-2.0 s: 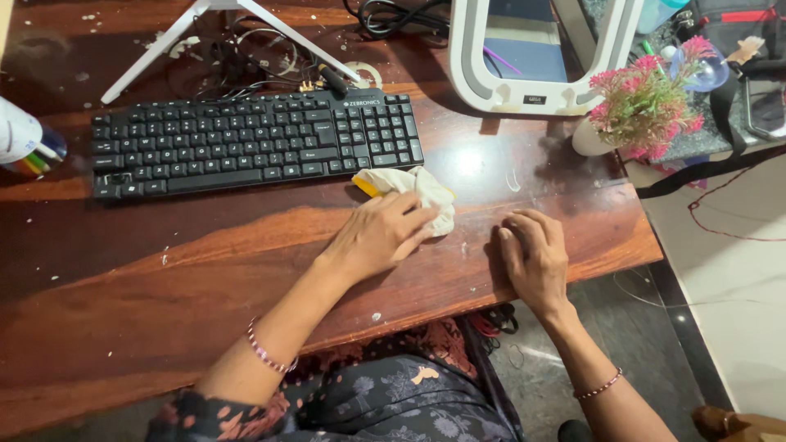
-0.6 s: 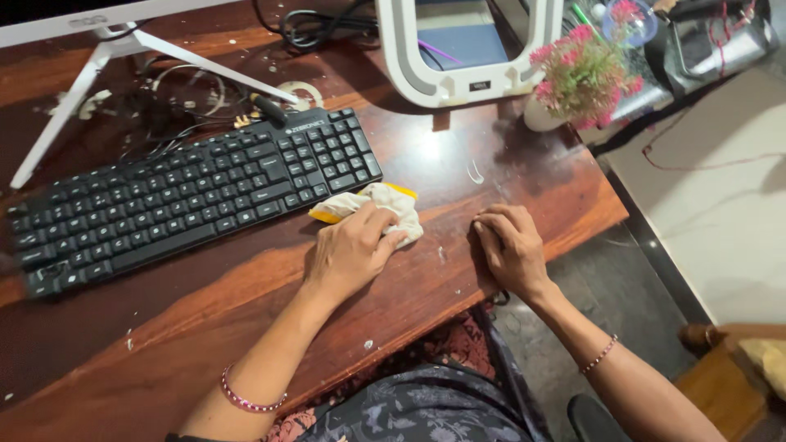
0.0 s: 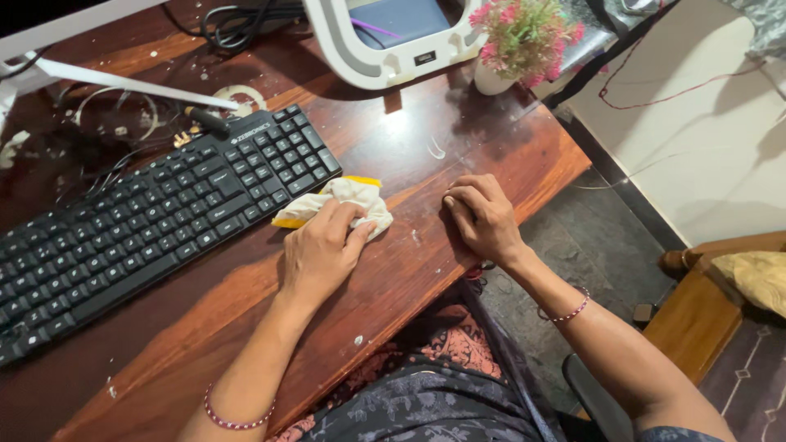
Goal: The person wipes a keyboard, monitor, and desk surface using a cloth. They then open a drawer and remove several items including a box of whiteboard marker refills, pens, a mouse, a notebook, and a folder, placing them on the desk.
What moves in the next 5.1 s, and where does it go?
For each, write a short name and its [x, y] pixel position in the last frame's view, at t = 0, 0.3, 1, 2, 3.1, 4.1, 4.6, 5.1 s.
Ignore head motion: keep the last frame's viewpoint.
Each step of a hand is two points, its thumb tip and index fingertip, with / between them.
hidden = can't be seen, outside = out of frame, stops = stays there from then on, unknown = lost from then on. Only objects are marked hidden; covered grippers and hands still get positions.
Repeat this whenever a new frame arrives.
white and yellow cloth: [344, 204] [340, 207] [349, 211] [354, 224] stops
left hand: [372, 225]/[359, 216] [368, 229]/[356, 220] [375, 228]/[365, 219] [426, 369]/[415, 356] [347, 340]/[331, 336] [371, 357]/[354, 348] [360, 356]/[344, 346] [370, 363]/[350, 347]
right hand: [449, 202]/[450, 195] [464, 202]/[464, 197] [472, 280]/[466, 259] [515, 196]/[513, 189] [531, 198]/[511, 191] [545, 215]/[541, 209] [547, 216]/[539, 205] [549, 223]/[545, 211]

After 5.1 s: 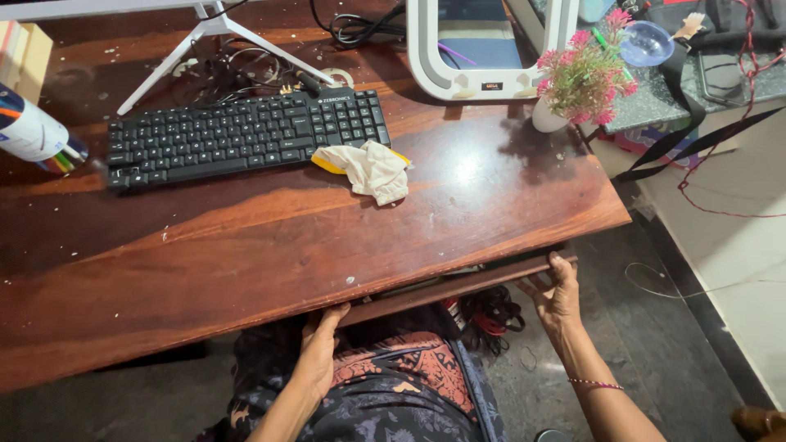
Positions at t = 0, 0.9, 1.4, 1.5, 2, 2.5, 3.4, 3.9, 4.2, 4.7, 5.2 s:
wooden desk drawer: [454, 285] [455, 311] stops
white Refilo marker box: hidden [448, 295] [457, 295] [467, 292] [514, 312] [318, 209] [237, 169] [112, 175] [122, 203] [153, 210] [155, 202]
green-capped white marker: hidden hidden hidden hidden hidden hidden [299, 215] [279, 222] [259, 241] [261, 232] [261, 232]
black-capped white marker: hidden hidden hidden hidden hidden hidden [307, 180] [274, 178] stops
black-capped white marker: hidden hidden hidden hidden hidden hidden [311, 191] [284, 193] stops
black-capped white marker: hidden hidden hidden hidden hidden hidden [297, 191] [287, 206] [280, 203] stops
black-capped white marker: hidden hidden hidden hidden hidden hidden [307, 210] [292, 225] [282, 227] [290, 222] [287, 216]
left hand: [344, 307]/[337, 299] [361, 349]/[343, 355] [436, 322]/[414, 304] [437, 319]/[422, 303] [458, 359]/[436, 285] [315, 258]/[262, 192] [272, 203]/[255, 173] [105, 191]/[82, 171] [51, 211]/[63, 191] [178, 209]/[80, 207] [177, 202]/[100, 187]
right hand: [553, 259]/[558, 252] [550, 280]/[558, 266] [484, 283]/[495, 265] [490, 275]/[495, 273] [550, 277]/[534, 263] [378, 204]/[357, 201] [334, 224]/[330, 196] [318, 243]/[314, 201] [308, 266]/[290, 236] [319, 241]/[313, 217] [412, 316]/[416, 309]

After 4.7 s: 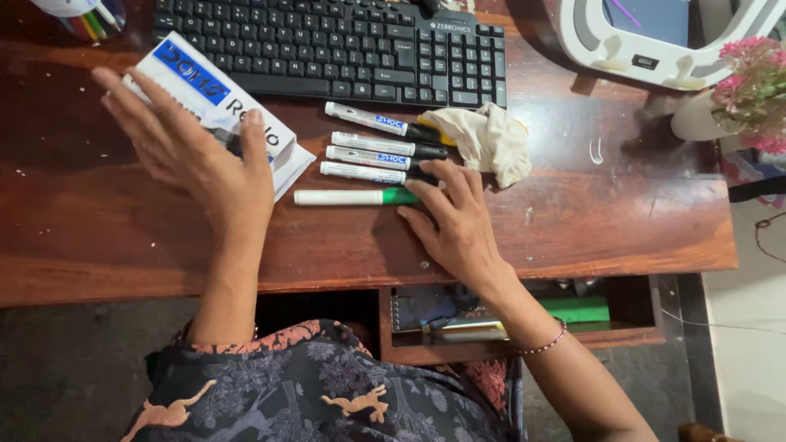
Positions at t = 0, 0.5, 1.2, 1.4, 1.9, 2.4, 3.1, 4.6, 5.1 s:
blue wired mouse: hidden hidden hidden hidden hidden hidden [531, 347] [403, 89] [451, 87]
left hand: [250, 121]/[133, 89] [253, 114]/[162, 68] [251, 108]/[186, 69] [332, 187]/[318, 163] [449, 297]/[457, 279] [445, 304]/[450, 292] [513, 356]/[551, 330] [456, 84]/[463, 35] [514, 341]/[523, 320]
right hand: [407, 208]/[411, 180] [476, 314]/[481, 306] [501, 343]/[504, 323] [528, 374]/[526, 352] [616, 417]/[597, 389] [638, 386]/[619, 361] [713, 393]/[698, 371] [591, 124]/[593, 101] [579, 333]/[575, 313]

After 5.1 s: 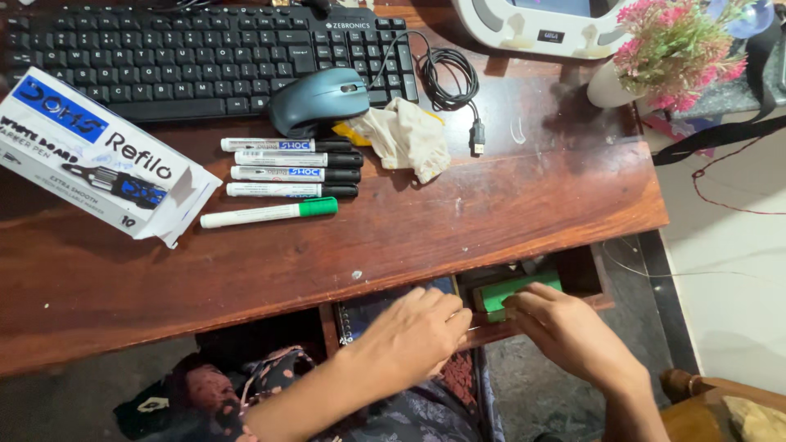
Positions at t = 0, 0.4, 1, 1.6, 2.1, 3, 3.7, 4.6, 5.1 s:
glossy black mouse: hidden hidden hidden [457, 284] [472, 298] [466, 135] [370, 40] [344, 28] [344, 28]
left hand: [456, 339]/[460, 316] [454, 297]/[438, 284] [462, 283]/[456, 251] [468, 306]/[440, 277] [465, 324]/[462, 275] [476, 176]/[439, 85] [353, 56]/[320, 8] [353, 137]/[307, 26] [495, 326]/[500, 287]
right hand: [521, 315]/[515, 296] [528, 269]/[544, 241] [478, 274]/[487, 244] [504, 288]/[507, 265] [501, 298]/[503, 265] [479, 189]/[538, 102] [380, 84]/[406, 19] [417, 77]/outside [565, 266]/[563, 251]

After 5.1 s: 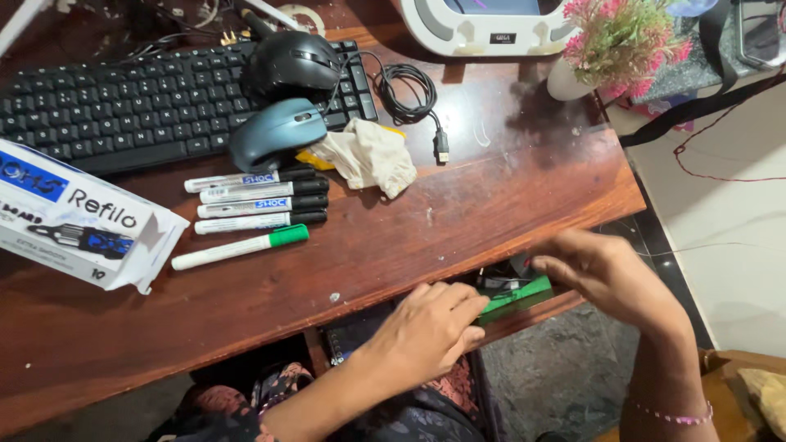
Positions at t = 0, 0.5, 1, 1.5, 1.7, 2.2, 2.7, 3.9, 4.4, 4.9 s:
black mouse with red wheel and tangled cable: hidden hidden hidden [511, 278] [524, 289] [572, 304] [463, 98] [420, 65] stops
left hand: [474, 335]/[476, 295] [474, 295]/[449, 282] [487, 264]/[464, 251] [495, 272]/[495, 273] [504, 288]/[499, 288] [573, 363]/[537, 296] [452, 142]/[431, 73] [383, 100]/[338, 32] [477, 331]/[469, 309] [467, 295]/[454, 281]
right hand: [540, 266]/[537, 250] [523, 243]/[531, 237] [515, 248]/[514, 235] [518, 255]/[507, 257] [529, 262]/[518, 259] [613, 319]/[595, 274] [496, 123]/[494, 74] [448, 59]/[456, 22] [532, 286]/[520, 270] [510, 233]/[514, 220]

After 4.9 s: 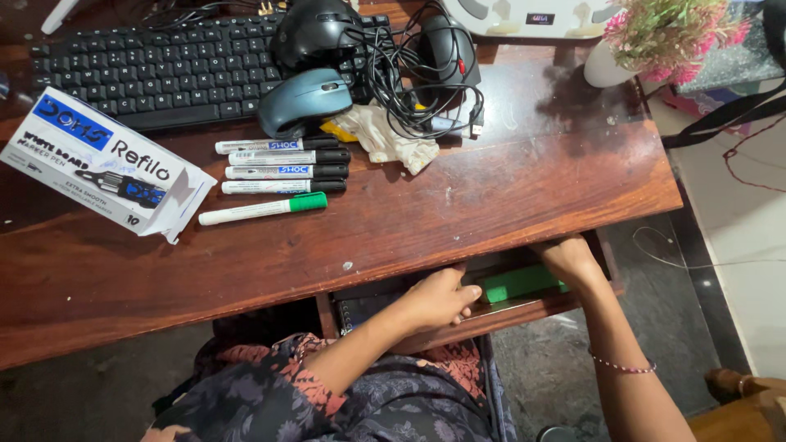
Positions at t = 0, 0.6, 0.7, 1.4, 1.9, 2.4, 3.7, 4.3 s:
black leather folder: hidden [539, 272] [548, 287] [577, 220] [549, 152] stops
green whiteboard eraser: [522, 284] [522, 284] [522, 284] [522, 284] [522, 284] [507, 280] [401, 208] [354, 169]
left hand: [477, 291]/[466, 276] [475, 288]/[479, 298] [487, 303]/[488, 314] [450, 301]/[451, 282] [451, 312]/[446, 292] [448, 344]/[440, 322] [396, 290]/[363, 223] [364, 248]/[346, 203]
right hand: [530, 233]/[536, 219] [567, 247]/[554, 253] [581, 267]/[568, 274] [643, 252]/[623, 228] [595, 233]/[607, 208] [490, 295]/[488, 272] [418, 151]/[414, 146] [417, 249]/[430, 243]

